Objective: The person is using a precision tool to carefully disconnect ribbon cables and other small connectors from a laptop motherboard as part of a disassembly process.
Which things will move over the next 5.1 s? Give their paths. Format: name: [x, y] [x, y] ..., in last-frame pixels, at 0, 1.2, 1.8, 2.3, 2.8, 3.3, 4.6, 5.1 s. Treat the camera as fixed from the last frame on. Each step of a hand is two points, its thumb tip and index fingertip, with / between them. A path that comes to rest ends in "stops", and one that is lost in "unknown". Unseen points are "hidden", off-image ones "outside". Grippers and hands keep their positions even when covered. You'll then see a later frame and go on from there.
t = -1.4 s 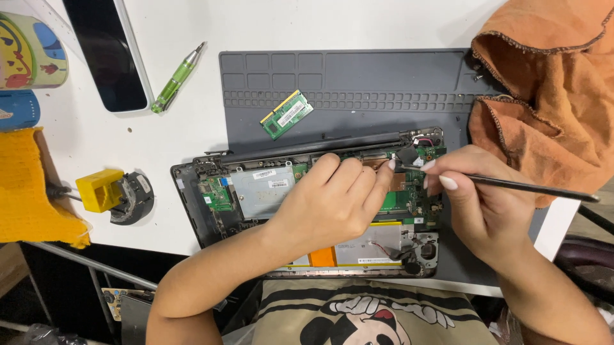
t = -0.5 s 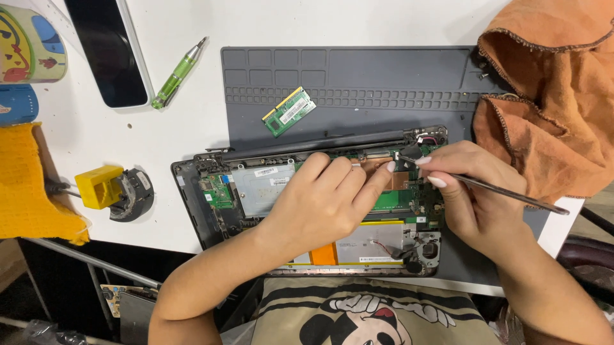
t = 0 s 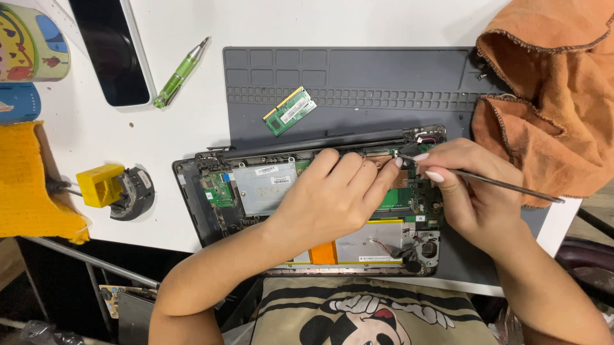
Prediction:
black metal tweezers: [484, 179] [486, 179] [486, 180] [482, 181] [488, 171] stops
left hand: [391, 178]/[392, 164] [392, 174]/[391, 163] [395, 165]/[380, 154] [393, 165]/[383, 154] [378, 180]/[372, 162] [353, 186]/[361, 169] [353, 185]/[359, 177] [349, 183]/[362, 172]
right hand: [435, 167]/[421, 163] [439, 167]/[426, 165] [439, 168]/[428, 163] [437, 171]/[425, 167] [446, 160]/[430, 159] stops

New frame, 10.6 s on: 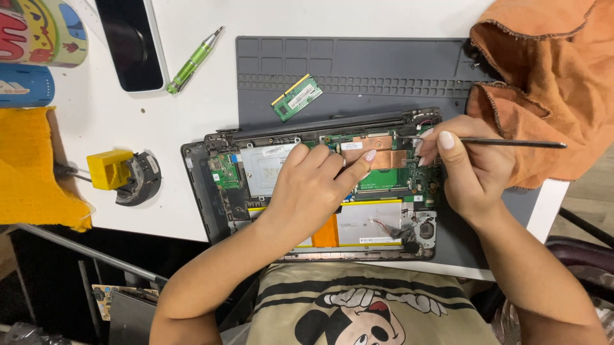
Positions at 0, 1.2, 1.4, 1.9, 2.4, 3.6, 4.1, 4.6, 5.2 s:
black metal tweezers: [485, 141] [490, 132] [471, 142] [453, 158] [453, 158] [453, 158] [453, 158] [453, 158] hidden
left hand: [344, 159]/[370, 154] [287, 249]/[288, 243] [274, 250]/[275, 247] [266, 245]/[266, 247] [264, 251]/[264, 251] [263, 252]/[262, 252] [322, 172]/[323, 163] [300, 167]/[298, 164] [317, 159]/[311, 153]
right hand: [447, 134]/[429, 142] [481, 139]/[488, 162] [463, 155]/[480, 158] [425, 179]/[425, 173] [415, 172]/[431, 172] [424, 189]/[408, 187] [446, 171]/[436, 159] [464, 168]/[459, 156] [447, 172]/[444, 165]

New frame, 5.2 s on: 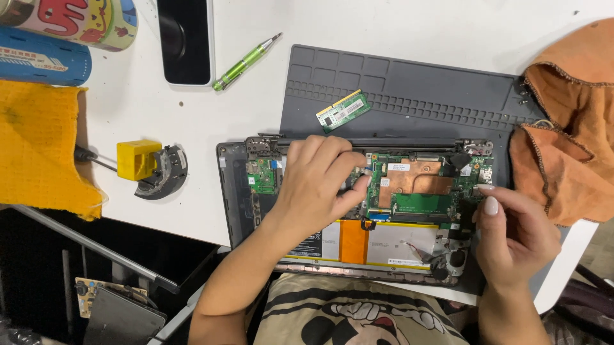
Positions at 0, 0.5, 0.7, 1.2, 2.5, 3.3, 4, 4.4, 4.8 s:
black metal tweezers: hidden hidden hidden hidden [562, 206] [431, 147] [437, 168] [447, 182] [455, 187]
left hand: [365, 172]/[362, 165] [368, 167]/[369, 165] [367, 166]/[370, 167] [355, 165]/[365, 170] [354, 173]/[353, 168] [356, 175]/[358, 166] [345, 163]/[354, 162] [365, 165]/[360, 163] [361, 158]/[362, 163]
right hand: [493, 199]/[488, 192] [497, 203]/[488, 194] [497, 202]/[486, 194] [507, 177]/[507, 174] [564, 203]/[575, 207] [411, 151]/[410, 144] [397, 170]/[393, 164] [407, 175]/[403, 169] [414, 176]/[405, 174]

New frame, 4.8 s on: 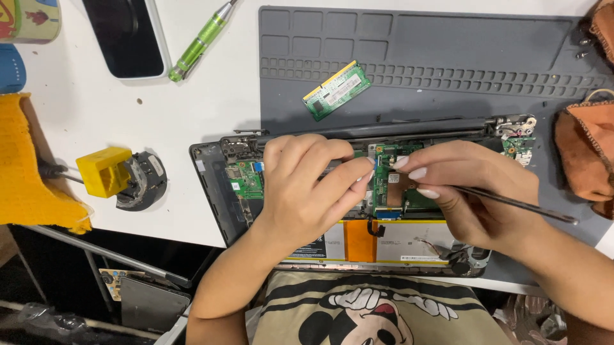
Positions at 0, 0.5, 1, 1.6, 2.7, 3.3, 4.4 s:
black metal tweezers: [487, 195] [489, 199] [486, 212] [460, 169] [431, 155] [438, 128] [401, 89]
left hand: [361, 161]/[364, 168] [368, 163]/[361, 176] [360, 162]/[354, 179] [357, 167]/[359, 170] [361, 172]/[365, 168] [359, 170]/[365, 169] [357, 172]/[361, 172]
right hand: [432, 183]/[420, 179] [436, 184]/[419, 179] [437, 195]/[418, 190] [410, 174]/[397, 162] [403, 173]/[382, 161] [408, 153]/[397, 153] [397, 96]/[392, 105]

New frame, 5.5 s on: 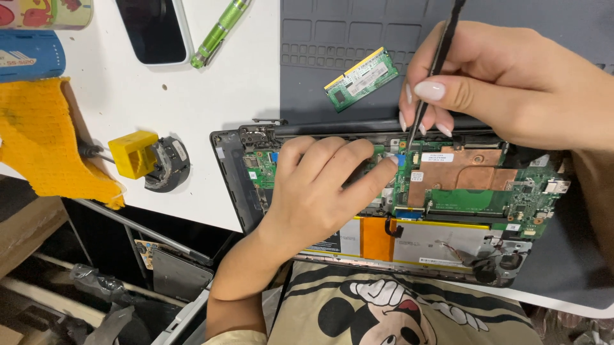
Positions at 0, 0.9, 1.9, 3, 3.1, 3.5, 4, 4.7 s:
left hand: [378, 157]/[389, 163] [387, 165]/[392, 159] [402, 156]/[402, 168] [402, 161]/[400, 167] [403, 164]/[401, 164] [405, 170]/[403, 166] [391, 165]/[394, 158] [399, 164]/[401, 171]

